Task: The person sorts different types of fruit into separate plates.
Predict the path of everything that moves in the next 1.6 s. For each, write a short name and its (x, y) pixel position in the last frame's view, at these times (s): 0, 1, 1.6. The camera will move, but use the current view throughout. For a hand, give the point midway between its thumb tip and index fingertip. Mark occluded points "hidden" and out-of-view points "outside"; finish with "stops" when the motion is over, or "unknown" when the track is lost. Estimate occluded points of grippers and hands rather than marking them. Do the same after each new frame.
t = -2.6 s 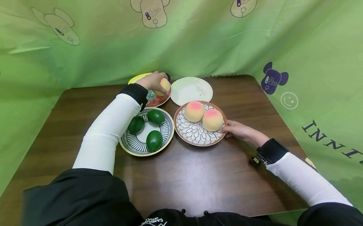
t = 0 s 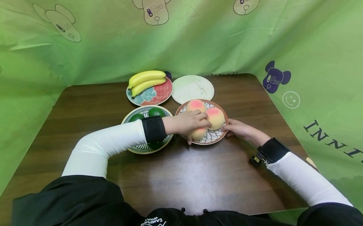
right hand: (222, 129) (227, 111) (213, 93)

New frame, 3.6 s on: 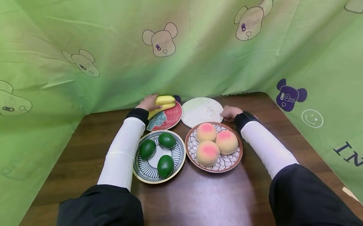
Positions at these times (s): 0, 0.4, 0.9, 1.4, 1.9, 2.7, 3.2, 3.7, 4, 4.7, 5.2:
yellow banana: (161, 100) (161, 100) (162, 100) (167, 95) (197, 95) (212, 101) (214, 106) (213, 108) (213, 108) (210, 109) (210, 109)
left hand: (159, 100) (157, 99) (157, 100) (163, 95) (194, 96) (212, 101) (213, 106) (211, 107) (210, 107) (171, 94) (157, 105)

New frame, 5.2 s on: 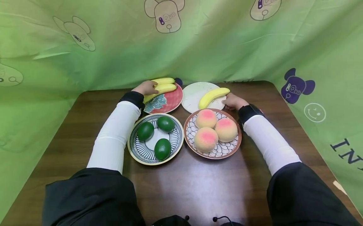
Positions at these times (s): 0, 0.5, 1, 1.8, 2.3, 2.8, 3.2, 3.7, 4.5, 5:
yellow banana: (161, 89) (164, 89) (164, 85) (192, 76) (204, 85) (206, 88) (206, 89) (205, 89) (202, 92) (202, 92)
left hand: (157, 86) (159, 91) (160, 86) (188, 79) (201, 86) (203, 88) (204, 88) (203, 87) (165, 72) (158, 85)

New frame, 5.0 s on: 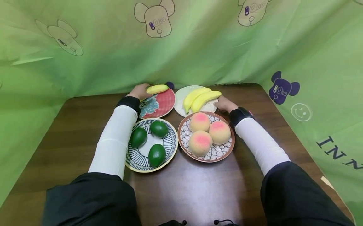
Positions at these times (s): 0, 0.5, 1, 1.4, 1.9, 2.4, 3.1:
yellow banana: (153, 90) (155, 90) (155, 86) (164, 82) (183, 80) (193, 85) (190, 88)
left hand: (149, 89) (149, 93) (150, 90) (160, 86) (178, 84) (187, 90) (185, 89)

